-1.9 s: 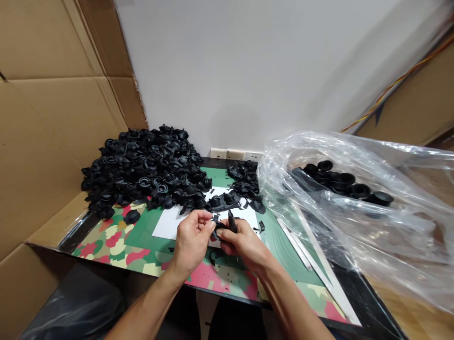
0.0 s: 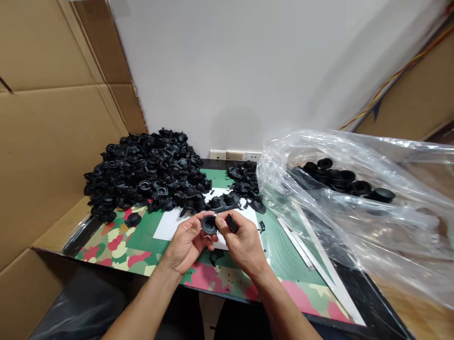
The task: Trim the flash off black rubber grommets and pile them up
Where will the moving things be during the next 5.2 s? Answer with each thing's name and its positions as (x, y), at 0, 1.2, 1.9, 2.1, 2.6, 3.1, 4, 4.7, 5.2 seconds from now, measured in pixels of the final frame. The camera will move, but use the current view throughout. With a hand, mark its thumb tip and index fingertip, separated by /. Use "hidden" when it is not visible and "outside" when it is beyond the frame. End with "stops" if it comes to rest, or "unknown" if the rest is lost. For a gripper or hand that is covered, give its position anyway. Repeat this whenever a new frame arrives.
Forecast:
black tweezers: (232, 225) (233, 227) (231, 232) (228, 236) (228, 232) (222, 232) (230, 226) (222, 230) (251, 221)
left hand: (204, 220)/(212, 215) (212, 223)/(210, 228) (212, 221)/(210, 228) (211, 218)/(208, 224) (213, 220)/(209, 231) (217, 224)/(211, 235) (212, 218)/(210, 229) (212, 220)/(209, 230) (210, 217)/(205, 229)
right hand: (219, 219)/(218, 226) (218, 221)/(219, 227) (222, 224)/(219, 226) (224, 227)/(215, 229) (217, 229)/(215, 236) (218, 231)/(218, 235) (217, 224)/(220, 235) (218, 229)/(217, 234) (235, 215)/(239, 229)

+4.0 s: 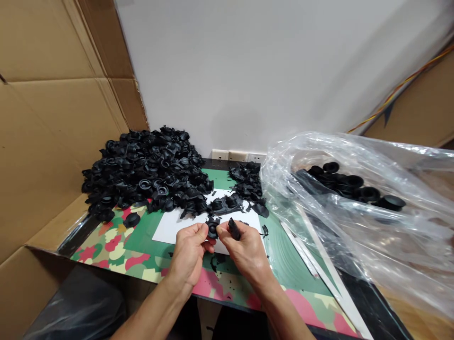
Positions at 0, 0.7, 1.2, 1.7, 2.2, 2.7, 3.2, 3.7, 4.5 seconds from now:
black tweezers: (234, 230) (225, 235) (255, 227) (214, 240) (238, 231) (227, 231) (223, 231) (230, 226) (234, 232)
left hand: (215, 222)/(213, 233) (215, 224)/(211, 234) (213, 221)/(207, 232) (211, 224)/(208, 232) (209, 221)/(207, 227) (211, 223)/(201, 223) (211, 226)/(203, 220) (207, 221)/(199, 220) (215, 239)/(209, 216)
right hand: (220, 229)/(222, 240) (220, 234)/(220, 239) (239, 219)/(243, 234) (217, 242)/(205, 231) (220, 228)/(221, 234) (216, 228)/(220, 243) (218, 232)/(216, 238) (222, 228)/(222, 233) (216, 232)/(220, 240)

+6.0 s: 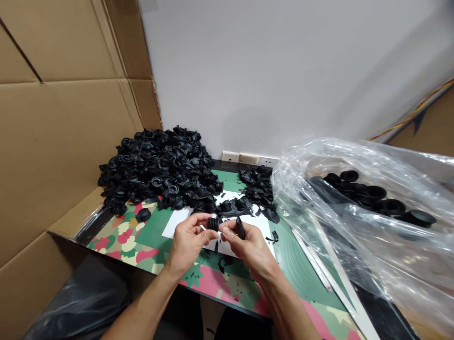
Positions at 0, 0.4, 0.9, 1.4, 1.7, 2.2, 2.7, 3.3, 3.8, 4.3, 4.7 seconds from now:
black rubber grommet: (214, 224) (214, 229) (215, 229) (211, 228) (214, 234) (218, 235) (222, 238) (225, 246) (222, 244) (222, 244) (226, 249)
black tweezers: (240, 230) (237, 232) (242, 234) (268, 227) (265, 232) (275, 237) (269, 236) (308, 246) (272, 245) (266, 248) (297, 251)
left hand: (219, 231)/(213, 217) (218, 238)/(217, 221) (217, 231)/(212, 221) (213, 231)/(213, 227) (215, 236)/(217, 231) (220, 237)/(223, 233) (223, 236)/(226, 236) (227, 246)/(229, 245) (223, 244)/(225, 242) (224, 243)/(227, 243) (227, 248)/(231, 247)
right hand: (220, 227)/(222, 235) (221, 228)/(224, 239) (222, 231)/(223, 240) (252, 223)/(244, 225) (277, 223)/(253, 227) (243, 229)/(237, 232) (238, 231)/(235, 233) (262, 221)/(258, 221) (240, 238)/(238, 236) (236, 243)/(232, 242) (260, 230)/(256, 229)

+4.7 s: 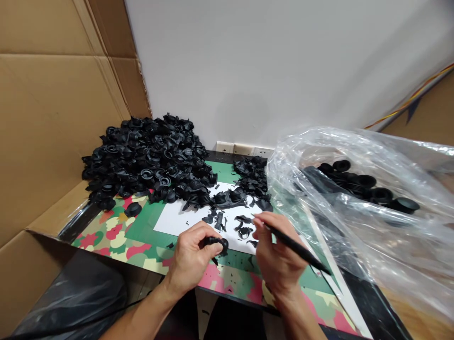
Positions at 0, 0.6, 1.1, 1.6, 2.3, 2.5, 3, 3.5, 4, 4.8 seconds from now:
black rubber grommet: (219, 244) (212, 234) (213, 235) (213, 235) (212, 228) (210, 225) (207, 223) (205, 222) (206, 222) (217, 225)
black tweezers: (291, 244) (272, 234) (260, 237) (260, 247) (273, 228) (269, 228) (271, 225) (264, 226) (236, 215) (241, 215)
left hand: (220, 242)/(224, 241) (214, 236)/(218, 226) (217, 238)/(217, 231) (223, 237)/(220, 234) (217, 231)/(215, 224) (215, 231)/(214, 221) (214, 230)/(209, 218) (210, 231)/(206, 218) (214, 228)/(206, 216) (223, 234)/(218, 214)
right hand: (254, 223)/(250, 222) (243, 229)/(240, 228) (230, 234)/(227, 232) (226, 238)/(220, 239) (244, 223)/(240, 221) (241, 223)/(237, 222) (243, 219)/(240, 220) (236, 224)/(231, 227) (223, 228)/(221, 227) (226, 218)/(226, 227)

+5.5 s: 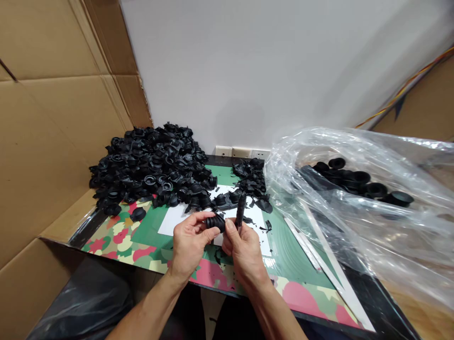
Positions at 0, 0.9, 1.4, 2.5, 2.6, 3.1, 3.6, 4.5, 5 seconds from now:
black rubber grommet: (216, 223) (213, 226) (213, 227) (213, 231) stops
black tweezers: (240, 215) (233, 214) (236, 215) (265, 228) (262, 227) (260, 227) (250, 234) (257, 227) (255, 228)
left hand: (219, 229)/(215, 216) (216, 227)/(216, 221) (217, 224)/(216, 222) (214, 229)/(217, 227) (215, 229)/(218, 227) (215, 229)/(219, 229) (213, 227)/(216, 226) (214, 231)/(218, 229) (214, 232)/(218, 231)
right hand: (227, 217)/(226, 227) (220, 219)/(223, 229) (223, 219)/(228, 233) (241, 226)/(235, 224) (240, 225)/(236, 225) (237, 226)/(234, 225) (235, 237)/(230, 244) (236, 225)/(232, 225) (234, 226)/(231, 226)

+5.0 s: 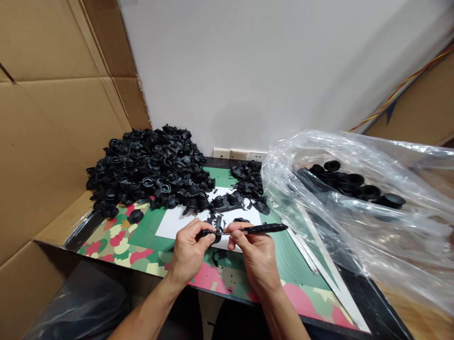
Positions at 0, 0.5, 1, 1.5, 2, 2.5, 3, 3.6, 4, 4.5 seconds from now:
black rubber grommet: (213, 235) (212, 235) (211, 237) (211, 239) (211, 238) (210, 238) (214, 239) (216, 235) (217, 227) (209, 218)
black tweezers: (253, 230) (250, 236) (247, 224) (226, 227) (228, 228) (229, 230) (234, 230) (235, 227) (235, 222) (250, 220)
left hand: (213, 234)/(216, 233) (211, 233)/(216, 232) (211, 234)/(216, 233) (212, 238)/(214, 233) (211, 237)/(214, 231) (212, 243)/(214, 229) (217, 248)/(214, 228) (220, 240)/(215, 223) (220, 233)/(216, 216) (207, 214)/(210, 218)
right hand: (232, 228)/(229, 229) (237, 238)/(232, 245) (231, 228)/(228, 231) (214, 233)/(218, 245) (214, 234)/(220, 243) (216, 238)/(220, 244) (221, 236)/(226, 245) (221, 232)/(226, 240) (223, 226)/(229, 236) (239, 218)/(232, 221)

